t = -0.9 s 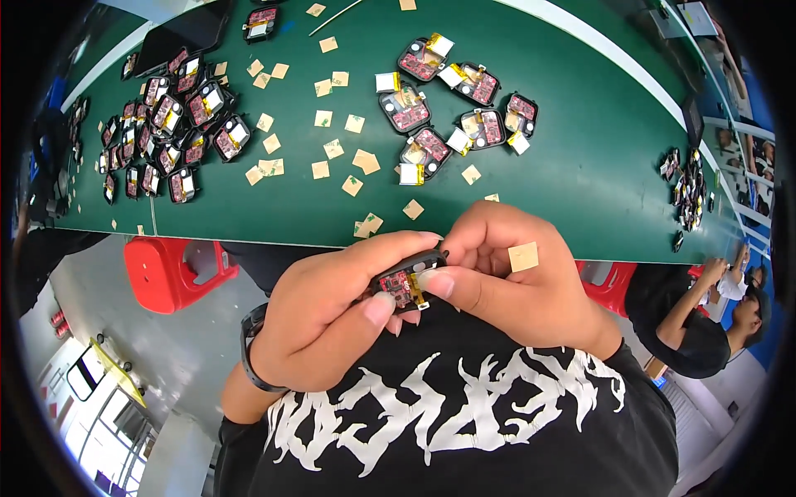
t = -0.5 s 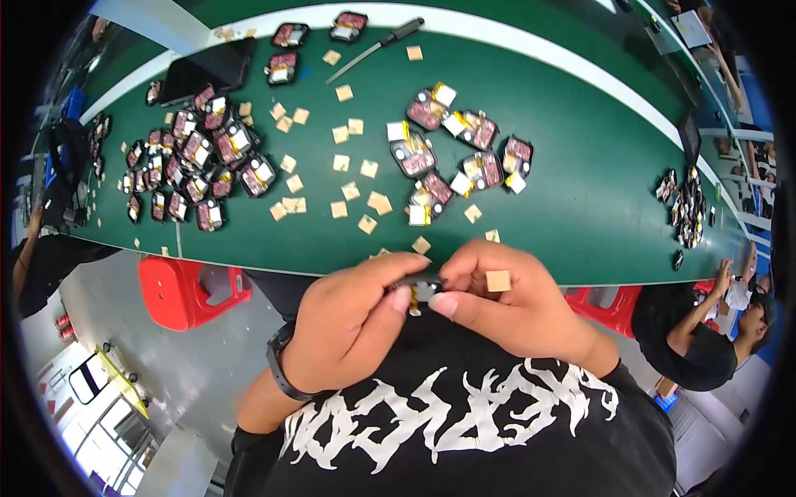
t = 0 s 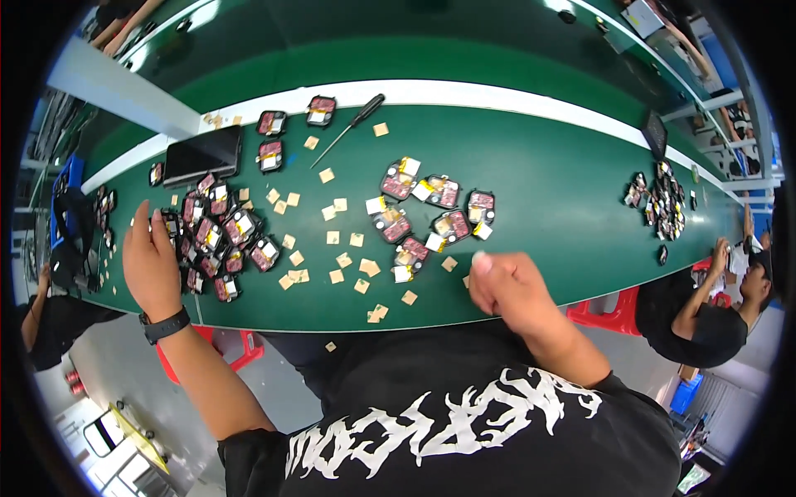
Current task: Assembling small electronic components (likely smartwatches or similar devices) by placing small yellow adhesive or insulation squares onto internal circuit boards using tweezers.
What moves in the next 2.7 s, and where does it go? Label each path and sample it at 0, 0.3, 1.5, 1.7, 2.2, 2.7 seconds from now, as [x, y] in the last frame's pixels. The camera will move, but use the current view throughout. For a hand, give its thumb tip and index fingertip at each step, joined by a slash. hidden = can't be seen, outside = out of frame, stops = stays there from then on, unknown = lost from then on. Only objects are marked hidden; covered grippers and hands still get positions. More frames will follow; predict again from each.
black watch case with circuit board: [480, 209] [480, 211] [403, 243] [403, 247] [418, 265] [423, 269]
tan adhesive backing square: [509, 230] [526, 186] [497, 236] hidden hidden hidden
left hand: [152, 218]/[143, 205] [205, 224]/[192, 202] [402, 254]/[392, 217] [402, 259]/[394, 218] [405, 278]/[406, 248] [414, 285]/[416, 255]
right hand: [471, 257]/[491, 301] [488, 206]/[506, 199] [504, 243]/[493, 263] [486, 258]/[471, 269] [453, 282]/[469, 279] [440, 290]/[458, 286]

